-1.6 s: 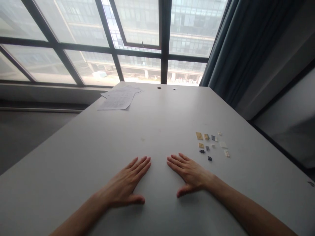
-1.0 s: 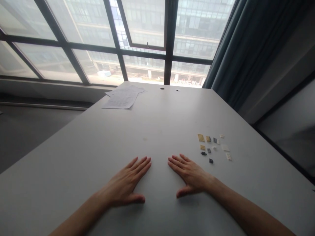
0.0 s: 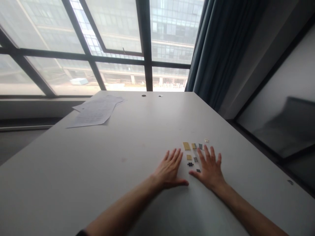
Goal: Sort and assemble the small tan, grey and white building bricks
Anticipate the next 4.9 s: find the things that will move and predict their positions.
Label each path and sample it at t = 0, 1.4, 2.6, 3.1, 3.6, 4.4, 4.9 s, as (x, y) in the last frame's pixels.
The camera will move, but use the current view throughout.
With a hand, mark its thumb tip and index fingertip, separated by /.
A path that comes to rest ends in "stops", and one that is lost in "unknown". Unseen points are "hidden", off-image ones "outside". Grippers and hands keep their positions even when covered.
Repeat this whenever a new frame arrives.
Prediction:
pile of small tan, grey and white bricks: (195, 154) (102, 175) hidden hidden (97, 177) (100, 168) (95, 168)
left hand: (187, 187)/(182, 153) (105, 192)/(100, 162) unknown
right hand: (188, 171)/(197, 149) (104, 193)/(109, 160) unknown

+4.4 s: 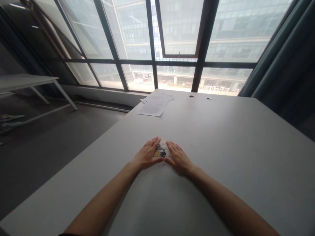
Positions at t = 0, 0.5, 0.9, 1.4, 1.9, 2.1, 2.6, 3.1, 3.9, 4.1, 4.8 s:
pile of small tan, grey and white bricks: (162, 149) (169, 150) (169, 150) (169, 150) (200, 154) (218, 161) (207, 157) (208, 157) stops
left hand: (163, 158)/(161, 139) (176, 171)/(166, 133) (199, 218)/(207, 179) (168, 154)/(166, 143) (198, 164)/(198, 148) (213, 169)/(214, 154) (192, 163)/(192, 150) (190, 161)/(192, 158) (201, 169)/(201, 148) (199, 165)/(199, 145) (198, 160)/(195, 143)
right hand: (164, 159)/(167, 143) outside/(268, 152) outside/(221, 185) (235, 213)/(230, 209) (223, 200)/(218, 185) (210, 178)/(217, 157) (201, 170)/(204, 147) (200, 170)/(202, 148) (202, 168)/(202, 148) (204, 166)/(206, 146) (204, 164)/(205, 145)

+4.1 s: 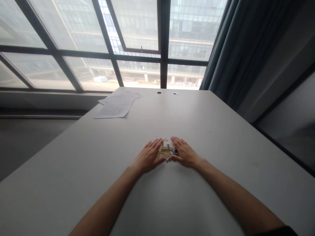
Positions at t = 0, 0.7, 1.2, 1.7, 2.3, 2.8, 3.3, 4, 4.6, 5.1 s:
long narrow tan brick: hidden hidden hidden hidden (160, 148) (161, 148) (166, 165) stops
left hand: (165, 159)/(164, 140) (164, 154)/(161, 139) (161, 154)/(160, 142) (159, 152)/(158, 145) (154, 147)/(156, 146) (154, 149)/(155, 150) (160, 167)/(161, 167) (163, 170)/(163, 171) (165, 170)/(165, 167) (163, 172)/(164, 159)
right hand: (169, 159)/(171, 139) (169, 157)/(170, 139) (166, 159)/(175, 140) (170, 153)/(172, 138) (169, 166)/(166, 159) (170, 162)/(168, 154) (170, 166)/(171, 164) (173, 169)/(171, 171) (169, 171)/(168, 170) (167, 174)/(167, 177)

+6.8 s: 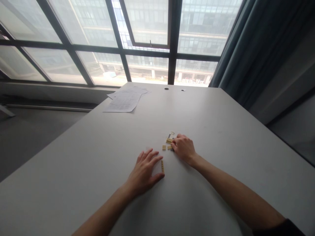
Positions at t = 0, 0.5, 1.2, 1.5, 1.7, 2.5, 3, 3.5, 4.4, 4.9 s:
left hand: (162, 174)/(163, 158) (161, 172)/(163, 161) (168, 171)/(167, 155) (167, 171)/(168, 157) (167, 172)/(167, 159) (167, 170)/(168, 156) (166, 167)/(163, 164) (160, 168)/(160, 156) (163, 173)/(164, 160) (162, 167)/(162, 154)
right hand: (172, 143)/(173, 145) (173, 142)/(173, 145) (168, 168)/(169, 170) (168, 169)/(165, 172) (168, 171)/(170, 173) (170, 169)/(171, 162) (168, 178)/(166, 161) (171, 174)/(169, 160) (167, 173)/(166, 160) (176, 160)/(174, 155)

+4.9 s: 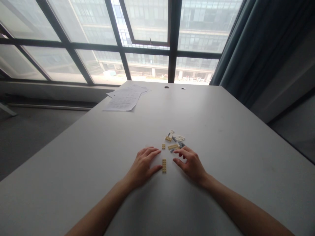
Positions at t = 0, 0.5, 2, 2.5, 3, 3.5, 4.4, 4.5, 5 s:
pair of long tan bricks: (173, 147) (174, 145) (171, 156) (172, 156) (173, 163) (173, 165) (164, 165) stops
left hand: (161, 165)/(161, 152) (171, 148)/(172, 148) (167, 155)/(170, 151) (173, 163)/(173, 149) (175, 170)/(172, 159) (166, 158)/(165, 153) (156, 167)/(157, 160) (157, 169)/(158, 162) (159, 173)/(161, 159)
right hand: (175, 159)/(174, 153) (185, 148)/(183, 148) (173, 160)/(173, 155) (174, 162)/(173, 148) (176, 169)/(172, 155) (176, 171)/(173, 160) (160, 172)/(159, 161) (160, 172)/(160, 160) (164, 175)/(164, 159)

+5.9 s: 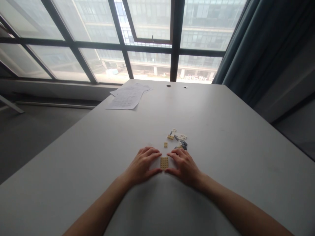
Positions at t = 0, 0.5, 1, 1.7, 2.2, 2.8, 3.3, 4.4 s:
medium tan brick piece: (171, 138) (171, 138) (171, 137) (174, 154) (172, 153) (174, 163) (174, 163) (175, 166)
small square tan brick: (165, 145) (165, 145) (165, 145) (165, 145) (165, 145) (165, 145) (166, 144) (180, 156)
left hand: (161, 169)/(162, 156) (170, 146)/(167, 141) (172, 139)/(170, 136) (174, 159)/(174, 151) (173, 158)/(173, 151) (158, 148)/(160, 143) (165, 145)/(166, 142) (178, 158)/(178, 155)
right hand: (166, 170)/(167, 155) (181, 151)/(180, 148) (183, 148)/(182, 146) (172, 160)/(175, 149) (173, 159)/(172, 149) (175, 166)/(173, 158) (174, 168)/(173, 157) (184, 156)/(182, 155)

